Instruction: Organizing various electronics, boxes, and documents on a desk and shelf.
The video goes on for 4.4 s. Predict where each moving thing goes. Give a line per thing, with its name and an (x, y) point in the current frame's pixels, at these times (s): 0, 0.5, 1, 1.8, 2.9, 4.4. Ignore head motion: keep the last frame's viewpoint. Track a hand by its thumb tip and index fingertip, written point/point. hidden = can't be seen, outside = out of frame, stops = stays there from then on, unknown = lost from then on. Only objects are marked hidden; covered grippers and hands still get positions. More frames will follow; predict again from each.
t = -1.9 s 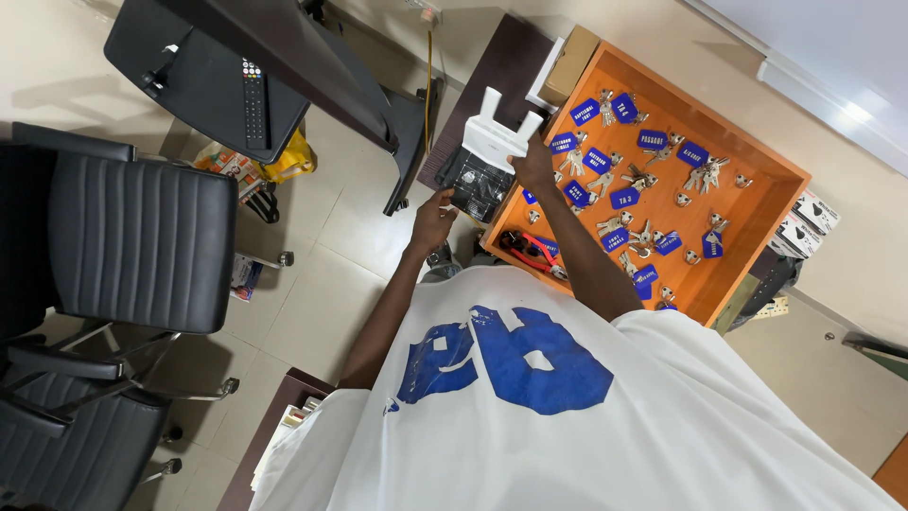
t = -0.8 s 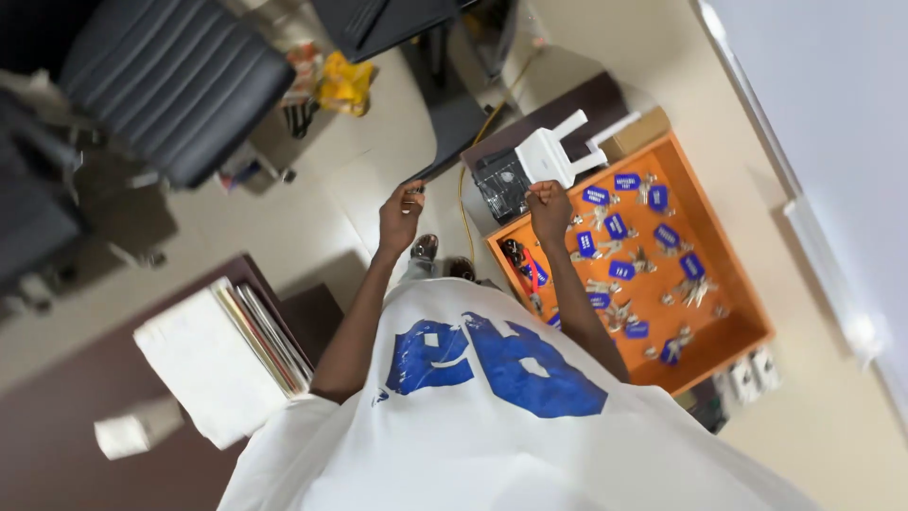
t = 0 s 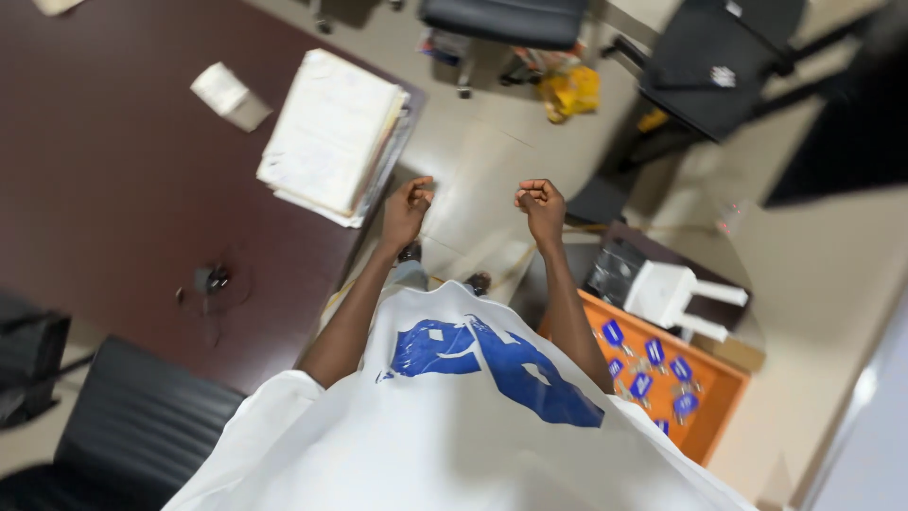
small white printed box: (230, 97) (230, 97) (230, 97) (214, 89) (563, 194) (673, 334)
left hand: (424, 196)/(427, 178) (280, 175)/(275, 153) (216, 187)/(204, 170) (203, 201)/(185, 187) (555, 208)/(566, 165) (680, 330)/(739, 320)
right hand: (521, 189)/(522, 183) (364, 154)/(359, 149) (248, 120)/(228, 91) (214, 107)/(191, 55) (571, 198)/(611, 187) (690, 315)/(719, 356)

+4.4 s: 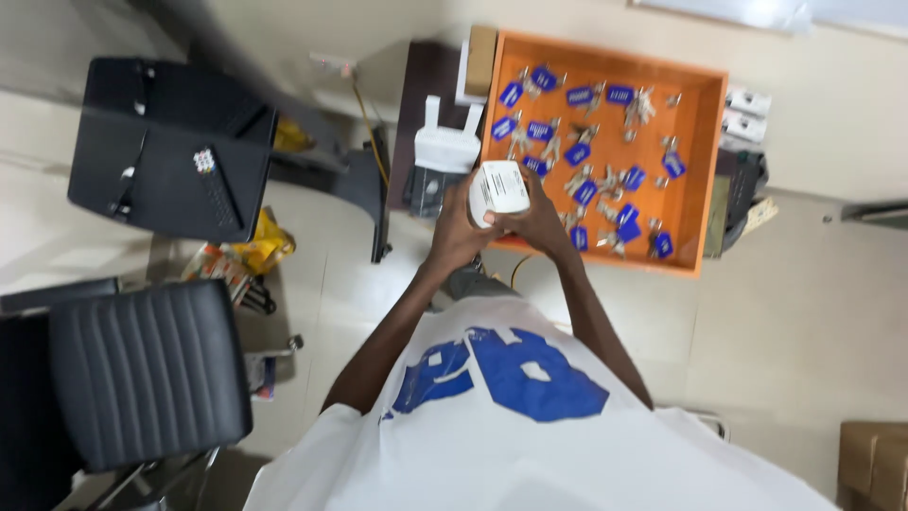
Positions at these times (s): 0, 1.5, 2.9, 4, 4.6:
small white printed box: (499, 192) (565, 113) (472, 29) (477, 48) (480, 53)
brown cardboard box with flat white box: (480, 61) (480, 54) (444, 40) (440, 44) (447, 47)
left hand: (504, 223)/(474, 163) (463, 48)/(444, 66) (433, 39)/(416, 28) (427, 64)/(428, 57) (446, 56)/(431, 68)
right hand: (486, 218)/(514, 161) (557, 101)/(590, 74) (490, 29)/outside (473, 50)/(491, 11) (480, 51)/(497, 19)

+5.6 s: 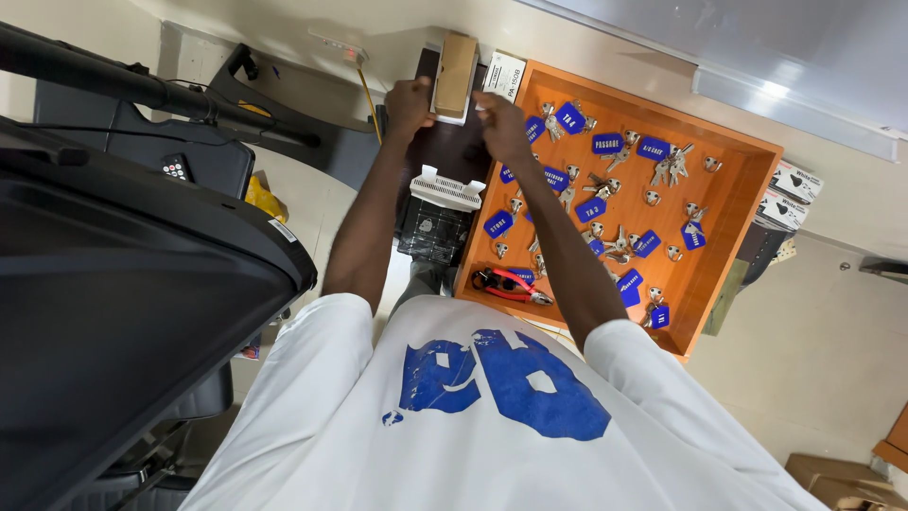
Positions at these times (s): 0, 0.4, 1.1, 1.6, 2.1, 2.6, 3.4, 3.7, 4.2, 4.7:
white router with two antennas: (447, 189) (447, 189) (447, 189) (447, 189) (447, 189) (447, 189) (446, 195) (441, 197) (427, 157) (430, 156)
left hand: (427, 82)/(431, 95) (427, 98)/(433, 106) (432, 110)/(430, 90) (437, 108)/(439, 98) (425, 111)/(426, 92) (389, 194)/(379, 175) (422, 319)/(420, 298) (414, 324)/(411, 302) (426, 309)/(420, 286) (443, 293)/(435, 267)
right hand: (488, 114)/(478, 95) (528, 171)/(525, 167) (550, 220)/(550, 204) (560, 239)/(560, 222) (563, 244)/(562, 229) (537, 255)/(536, 241) (461, 223)/(470, 209) (456, 223)/(461, 206) (438, 181)/(447, 150) (450, 173)/(453, 150)

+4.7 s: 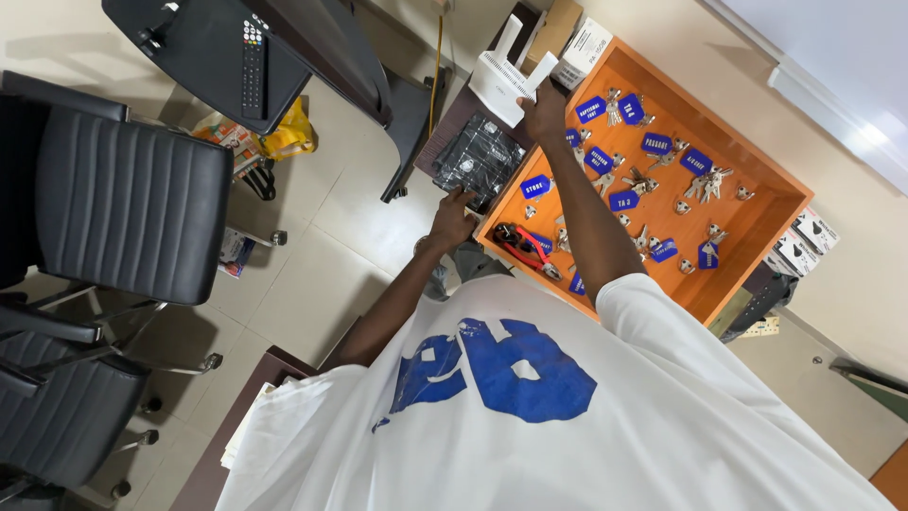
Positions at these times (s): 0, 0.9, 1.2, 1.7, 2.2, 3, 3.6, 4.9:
white router with two antennas: (501, 87) (500, 90) (500, 90) (496, 105) (494, 107) (494, 117) (490, 124) (482, 146)
black plastic-wrapped device: (478, 160) (484, 153) (475, 155) (464, 183) (464, 183) (464, 183) (464, 183) (454, 190)
left hand: (471, 218)/(472, 192) (465, 214)/(475, 190) (420, 235)/(427, 216) (380, 316)/(383, 299) (369, 329)/(372, 310) (381, 291)/(381, 271) (381, 294)/(382, 274) (456, 251)/(469, 223)
right hand: (520, 99)/(531, 77) (487, 193)/(477, 167) (475, 189)/(463, 173) (515, 117)/(533, 84) (522, 119)/(530, 98) (523, 133)/(527, 104) (515, 143)/(523, 122) (504, 162)/(510, 149)

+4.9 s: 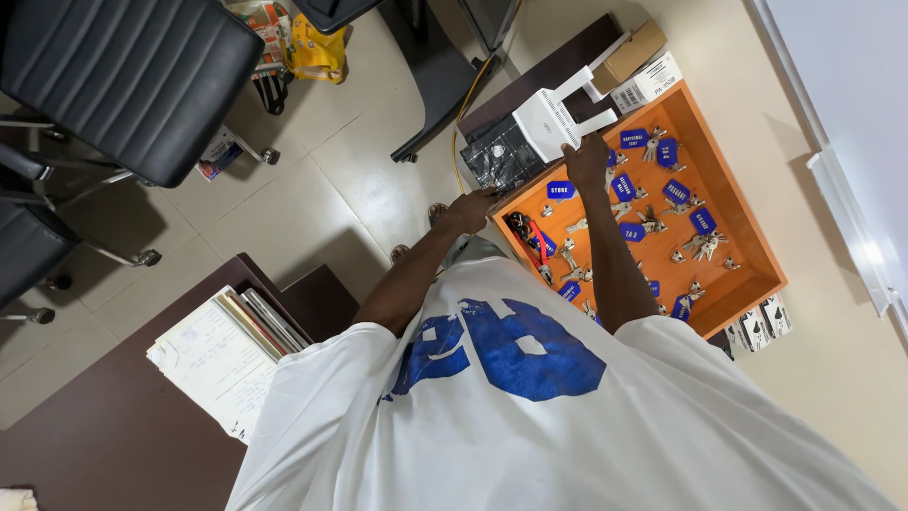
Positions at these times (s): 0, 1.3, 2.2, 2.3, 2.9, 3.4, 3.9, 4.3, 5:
white router with two antennas: (546, 124) (523, 150) stops
black plastic-wrapped device: (501, 158) (486, 172) stops
black power adapter with cable: hidden hidden outside outside outside outside outside (147, 354) (219, 185)
left hand: (477, 218)/(498, 196) (427, 218)/(440, 199) (212, 501)/(193, 504) outside outside outside outside (98, 429)/(93, 379) (114, 207)/(176, 180)
right hand: (562, 147)/(572, 136) (558, 176)/(560, 176) (187, 400)/(188, 400) (189, 438)/(188, 436) outside outside outside (133, 331)/(150, 363) (237, 181)/(227, 142)

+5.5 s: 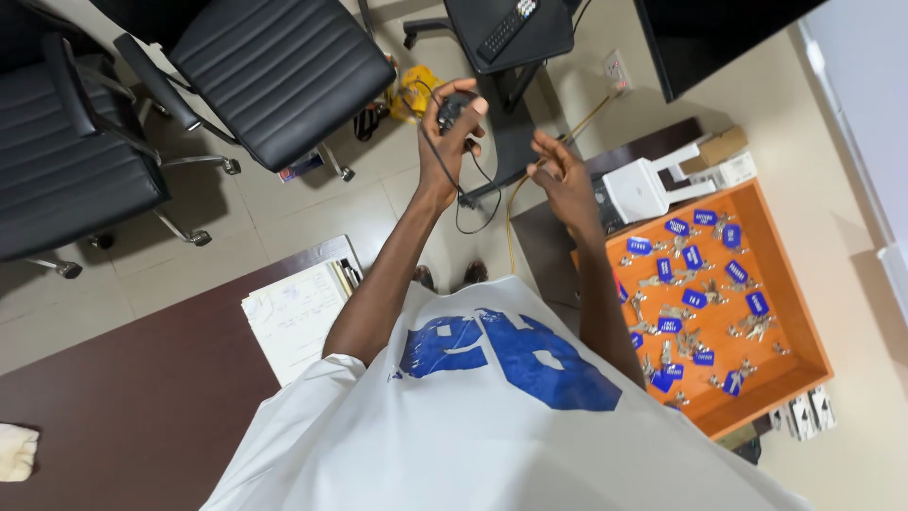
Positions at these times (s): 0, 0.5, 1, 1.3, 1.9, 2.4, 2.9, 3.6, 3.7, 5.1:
black power adapter with cable: (457, 109) (526, 77) outside (555, 30) (598, 25) (486, 172) (482, 125) (488, 110) (487, 112) (513, 99)
left hand: (483, 102)/(475, 82) (467, 136)/(475, 100) (430, 240)/(442, 194) (487, 165)/(485, 96) (466, 160)/(472, 177) (359, 82)/(397, 55) (468, 165)/(468, 134) (461, 175)/(464, 163) (459, 172)/(458, 170) (495, 192)/(490, 201)
right hand: (526, 166)/(536, 132) (531, 82)/(532, 49) outside (571, 43)/outside (616, 40)/outside (495, 176)/(483, 127) (490, 131)/(490, 87) (517, 120)/(492, 68) (513, 127)/(488, 72) (532, 103)/(517, 66)

